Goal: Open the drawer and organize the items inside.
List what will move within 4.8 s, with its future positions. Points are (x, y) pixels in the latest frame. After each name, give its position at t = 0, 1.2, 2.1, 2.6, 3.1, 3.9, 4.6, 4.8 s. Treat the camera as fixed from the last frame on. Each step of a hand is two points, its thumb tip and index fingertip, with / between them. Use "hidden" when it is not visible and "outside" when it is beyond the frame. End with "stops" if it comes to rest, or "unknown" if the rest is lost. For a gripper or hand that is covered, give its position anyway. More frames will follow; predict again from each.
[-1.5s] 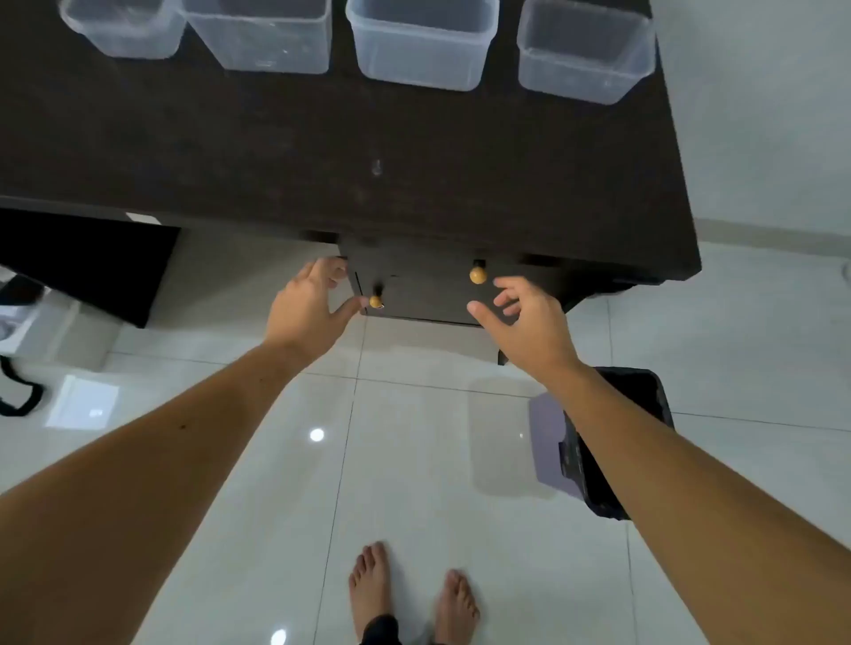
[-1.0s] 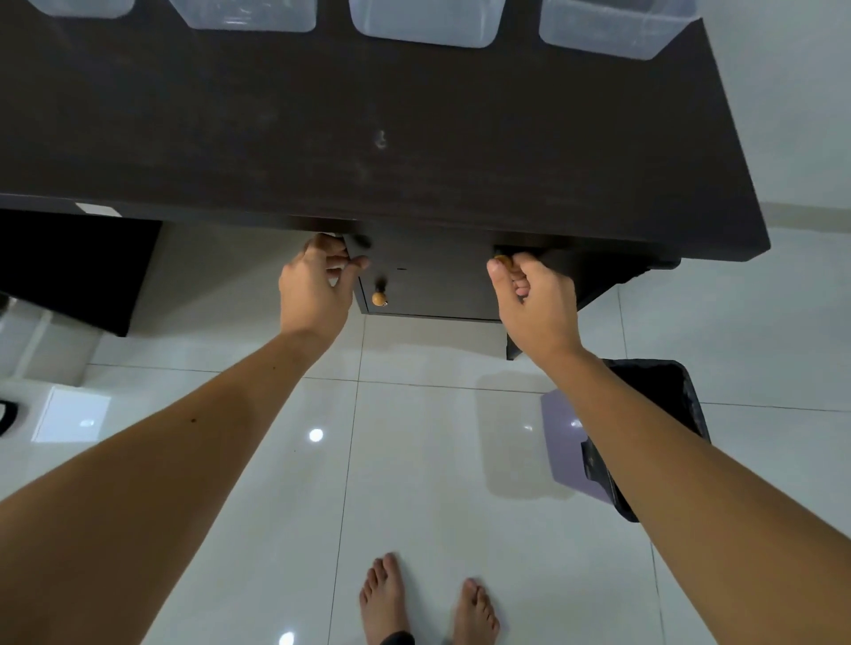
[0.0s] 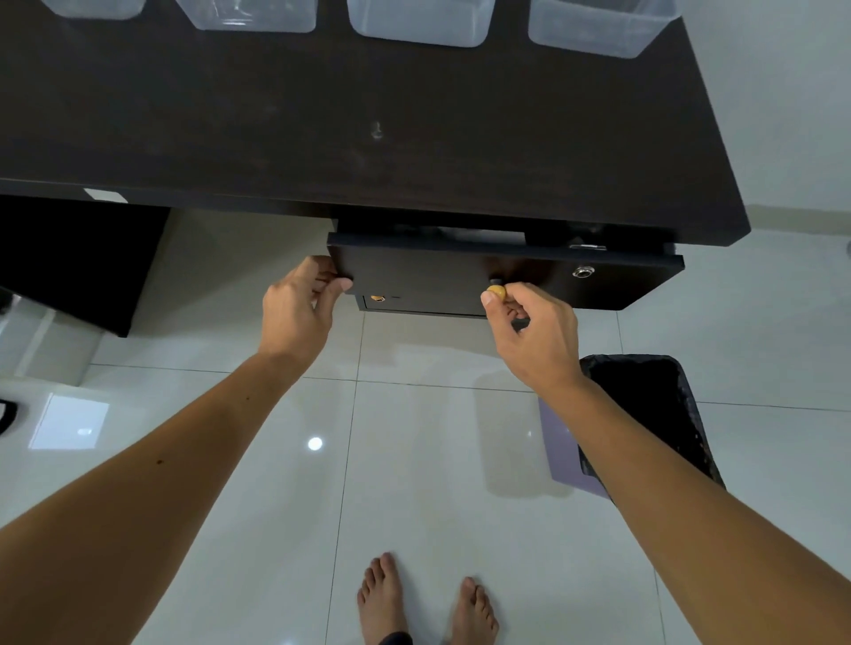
dark wooden drawer: (503, 266) (497, 326) (500, 323) (497, 323) (497, 323) (495, 324) (491, 361) (491, 361)
left hand: (344, 276)/(332, 277) (319, 414)/(320, 403) (379, 391)/(331, 300) (395, 345)/(338, 246) (411, 350)/(395, 244) (350, 292)/(331, 239) (340, 337)/(319, 289) (345, 337)/(320, 289)
right hand: (493, 290)/(500, 313) (495, 436)/(499, 444) (559, 439)/(590, 405) (542, 364)/(592, 277) (526, 335)/(555, 273) (646, 303)/(667, 261) (645, 363)/(667, 322) (643, 363)/(666, 322)

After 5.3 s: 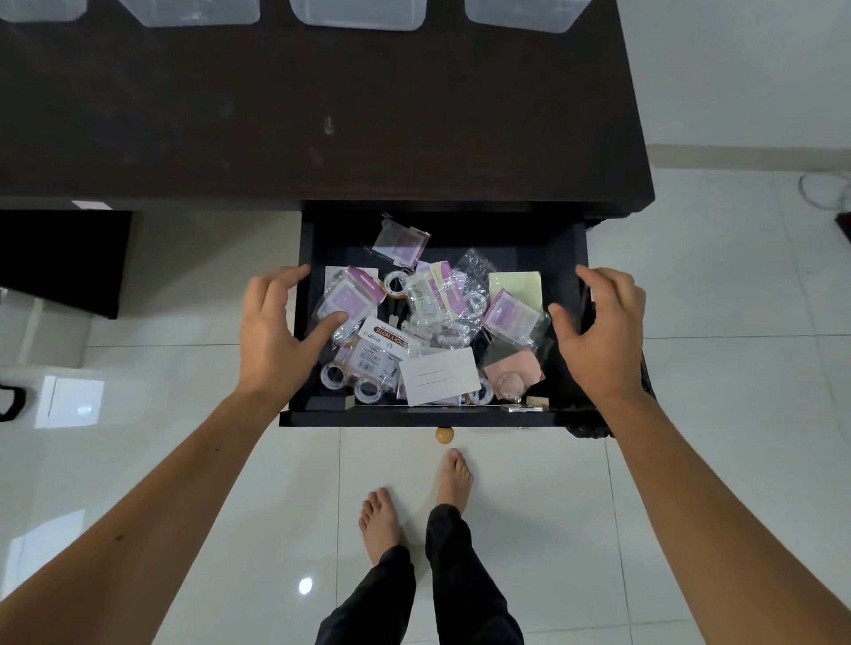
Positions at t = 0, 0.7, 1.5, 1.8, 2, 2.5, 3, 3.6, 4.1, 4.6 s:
bunch of clear plastic wrappers: (439, 295) (437, 282) (428, 267) (424, 269) (415, 271) (395, 271) (392, 267) (423, 272) (428, 277) (434, 277)
purple and white plastic packet: (512, 318) (493, 322) (455, 295) (442, 295) (429, 295) (404, 284) (401, 278) hidden hidden hidden
white paper card: (440, 376) (440, 376) (440, 376) (440, 376) (440, 376) (430, 379) (472, 338) (462, 292) (451, 292) (455, 297)
left hand: (340, 317)/(306, 271) (425, 302)/(401, 257) (428, 303)/(418, 278) (427, 307)/(419, 281) (410, 299)/(406, 283) (387, 286)/(383, 275) (382, 282)/(379, 273) (419, 295)/(413, 277) (428, 305)/(415, 275) (432, 307)/(411, 239)
right hand: (556, 308)/(579, 272) (497, 312)/(495, 282) (461, 283)/(460, 259) (449, 280)/(450, 282) (444, 280)/(446, 279) (445, 369)/(448, 355) (493, 332)/(494, 329) (488, 299)/(494, 294) (473, 300)/(483, 297) (478, 304)/(489, 297)

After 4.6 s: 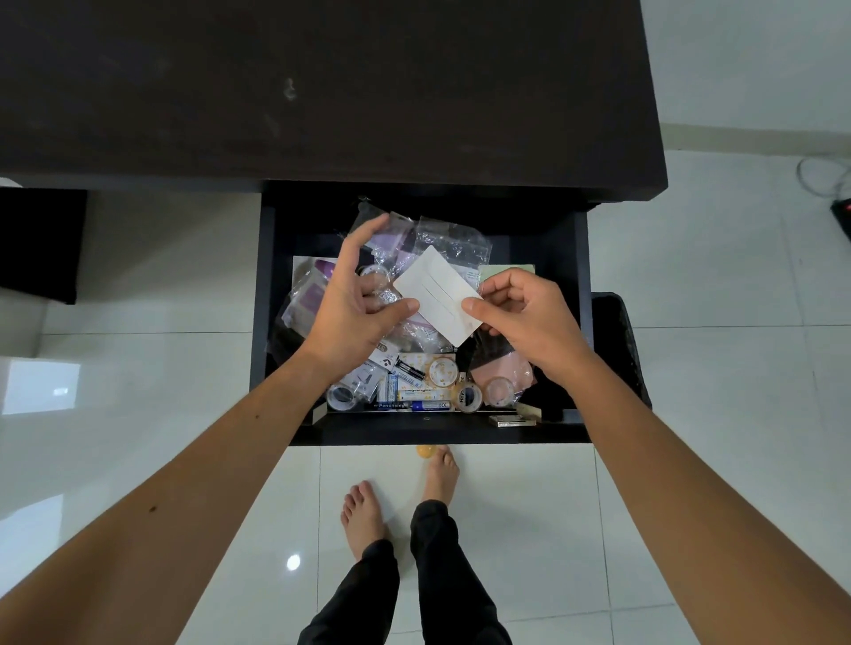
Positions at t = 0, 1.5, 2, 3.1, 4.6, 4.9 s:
bunch of clear plastic wrappers: (415, 273) (381, 279) (339, 271) (226, 291) (207, 305) (220, 303)
white paper card: (439, 295) (400, 298) (367, 297) (251, 298) (239, 317) (255, 314)
white package with red logo: (379, 364) (379, 364) (379, 364) (344, 371) (312, 295) (321, 291)
left hand: (413, 306)/(389, 228) (372, 307)/(382, 272) (336, 309)/(340, 271) (236, 325)/(215, 294) (220, 344)/(203, 311) (238, 340)/(222, 305)
right hand: (465, 302)/(478, 294) (483, 373)/(468, 319) (490, 354)/(486, 319) (363, 349)/(352, 312) (344, 270)/(352, 257) (360, 270)/(362, 255)

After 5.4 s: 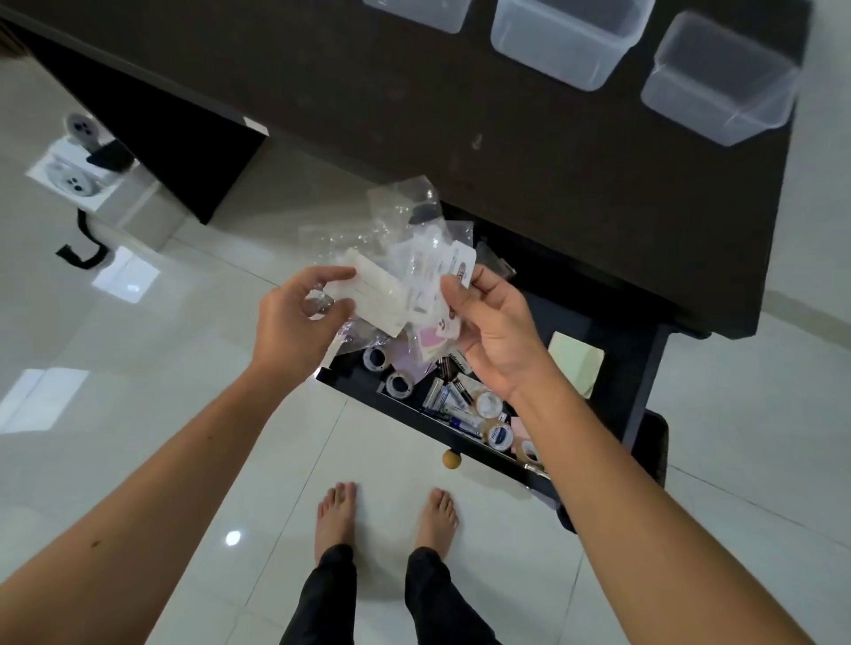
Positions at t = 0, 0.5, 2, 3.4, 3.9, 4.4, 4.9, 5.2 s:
bunch of clear plastic wrappers: (379, 279) (384, 294) (387, 305) (534, 383) (562, 425) (637, 482) (631, 494) (591, 469)
white package with red logo: (439, 279) (415, 307) (411, 310) (550, 439) (628, 489) (776, 557) (775, 575) (713, 533)
small clear bag with purple label: (487, 268) (487, 268) (488, 268) (599, 433) (599, 459) (716, 532) (726, 557) (675, 524)
left hand: (350, 301)/(355, 272) (357, 296)/(369, 276) (375, 317)/(373, 277) (527, 402)/(547, 364) (577, 455)/(593, 361) (706, 505)/(722, 466) (710, 530)/(705, 500) (662, 503)/(646, 477)
right hand: (442, 291)/(436, 275) (414, 305)/(427, 301) (497, 283)/(512, 280) (608, 453)/(615, 454) (609, 455)/(617, 439) (730, 521)/(739, 505) (733, 550)/(743, 546) (679, 515)/(696, 517)

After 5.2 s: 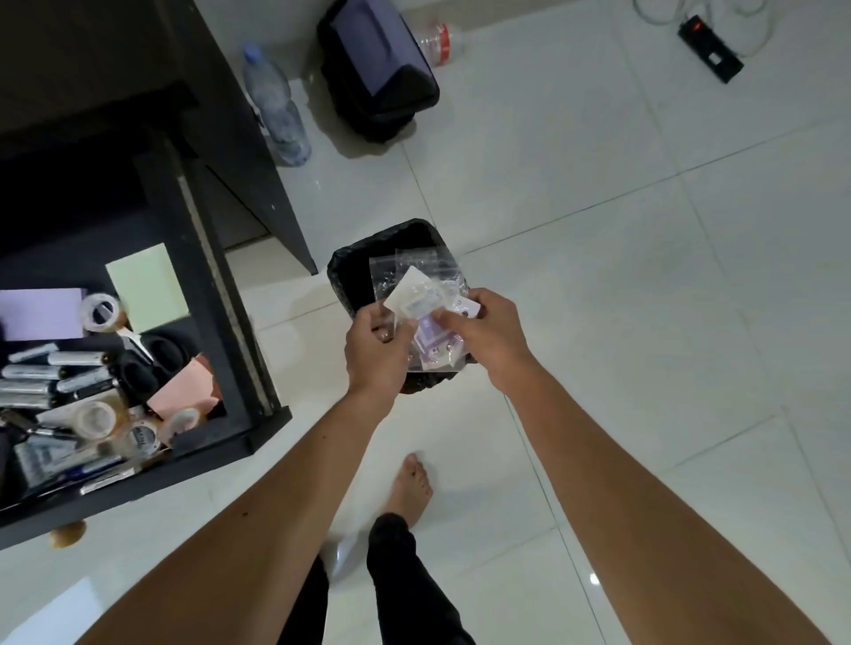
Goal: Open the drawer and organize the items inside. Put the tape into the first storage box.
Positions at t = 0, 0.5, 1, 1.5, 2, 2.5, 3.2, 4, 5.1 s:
bunch of clear plastic wrappers: (423, 313) (415, 330) (415, 330) (415, 330) hidden hidden hidden hidden hidden
white-cored tape roll: (101, 313) (101, 313) (101, 313) (101, 313) (101, 313) (101, 313) (105, 306) (68, 355) (116, 424)
left hand: (413, 320)/(391, 307) (399, 324)/(360, 305) (410, 333)/(383, 301) (241, 378)/(226, 320) outside outside outside outside outside
right hand: (435, 316)/(449, 304) (425, 314)/(451, 292) (431, 334)/(455, 304) (322, 357)/(345, 306) (23, 401)/(31, 349) (76, 383)/(68, 344) (98, 321)/(97, 277) (50, 349)/(39, 335) (94, 442)/(80, 410)

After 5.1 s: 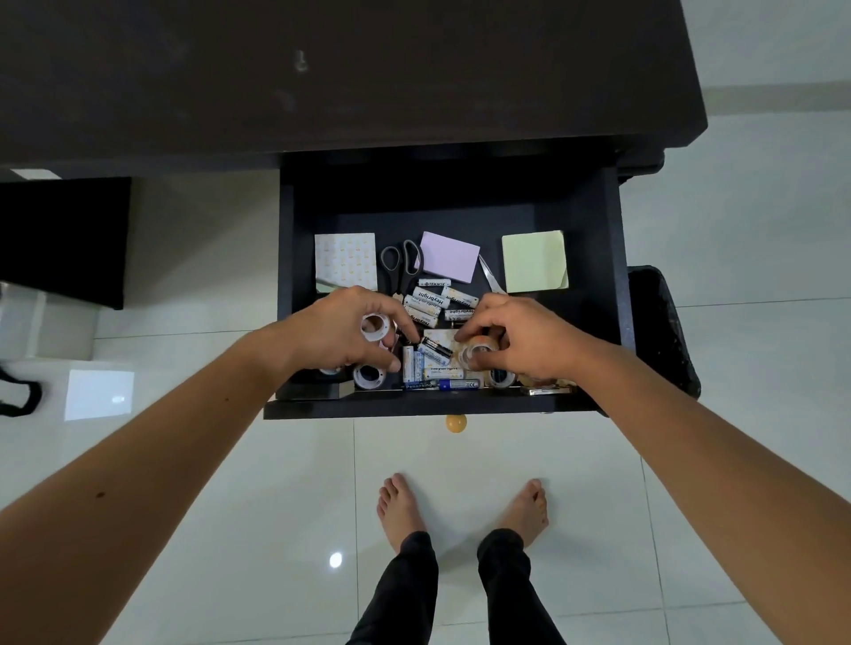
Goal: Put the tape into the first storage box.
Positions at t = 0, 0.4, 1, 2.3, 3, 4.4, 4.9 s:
tan tape roll: (375, 326) (368, 342) (373, 338) (383, 326) (374, 322) (247, 368) (245, 375)
white-cored tape roll: (477, 355) (485, 345) (514, 336) (543, 328) (545, 341) (432, 298) (370, 285)
white-cored tape roll: (368, 375) (368, 375) (383, 370) (409, 346) (401, 342) (283, 362) (276, 369)
clear yellowish tape roll: (471, 352) (478, 346) (510, 340) (536, 334) (542, 347) (425, 308) (365, 292)
small clear tape roll: (501, 376) (501, 376) (501, 376) (532, 365) (537, 359) (420, 316) hidden
brown tape roll: (537, 379) (537, 379) (537, 379) (537, 379) (537, 374) (422, 329) hidden
left hand: (403, 364)/(418, 338) (369, 380)/(391, 363) (392, 364)/(401, 355) (422, 339)/(428, 329) (415, 341)/(413, 325) (311, 384)/(287, 343) (312, 393)/(282, 353)
right hand: (469, 363)/(456, 336) (473, 358)/(470, 333) (499, 344)/(481, 331) (517, 360)/(504, 354) (534, 377)/(510, 364) (413, 341)/(399, 327) (353, 323)/(331, 290)

